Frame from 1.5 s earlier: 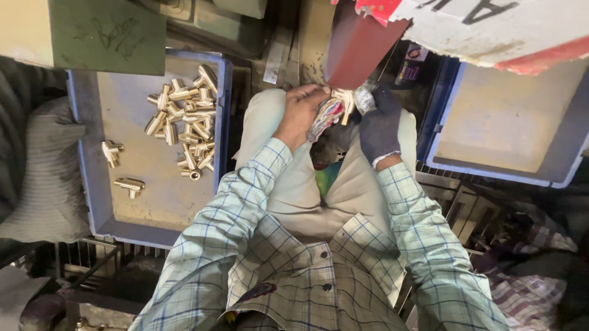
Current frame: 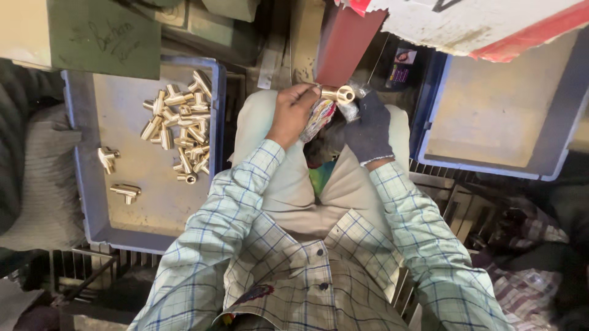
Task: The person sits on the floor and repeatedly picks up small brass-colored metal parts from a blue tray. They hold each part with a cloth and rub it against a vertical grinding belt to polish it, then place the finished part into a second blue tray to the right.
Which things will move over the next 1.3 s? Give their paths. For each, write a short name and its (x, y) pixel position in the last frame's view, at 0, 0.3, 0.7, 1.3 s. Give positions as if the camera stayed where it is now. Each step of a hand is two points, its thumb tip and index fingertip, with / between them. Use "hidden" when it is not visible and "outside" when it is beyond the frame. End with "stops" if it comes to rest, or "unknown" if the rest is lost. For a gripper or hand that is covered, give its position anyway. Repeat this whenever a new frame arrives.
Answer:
right hand: (343, 102)/(349, 86) (346, 98)/(352, 87) (362, 88)/(361, 79) (362, 81)/(351, 96)

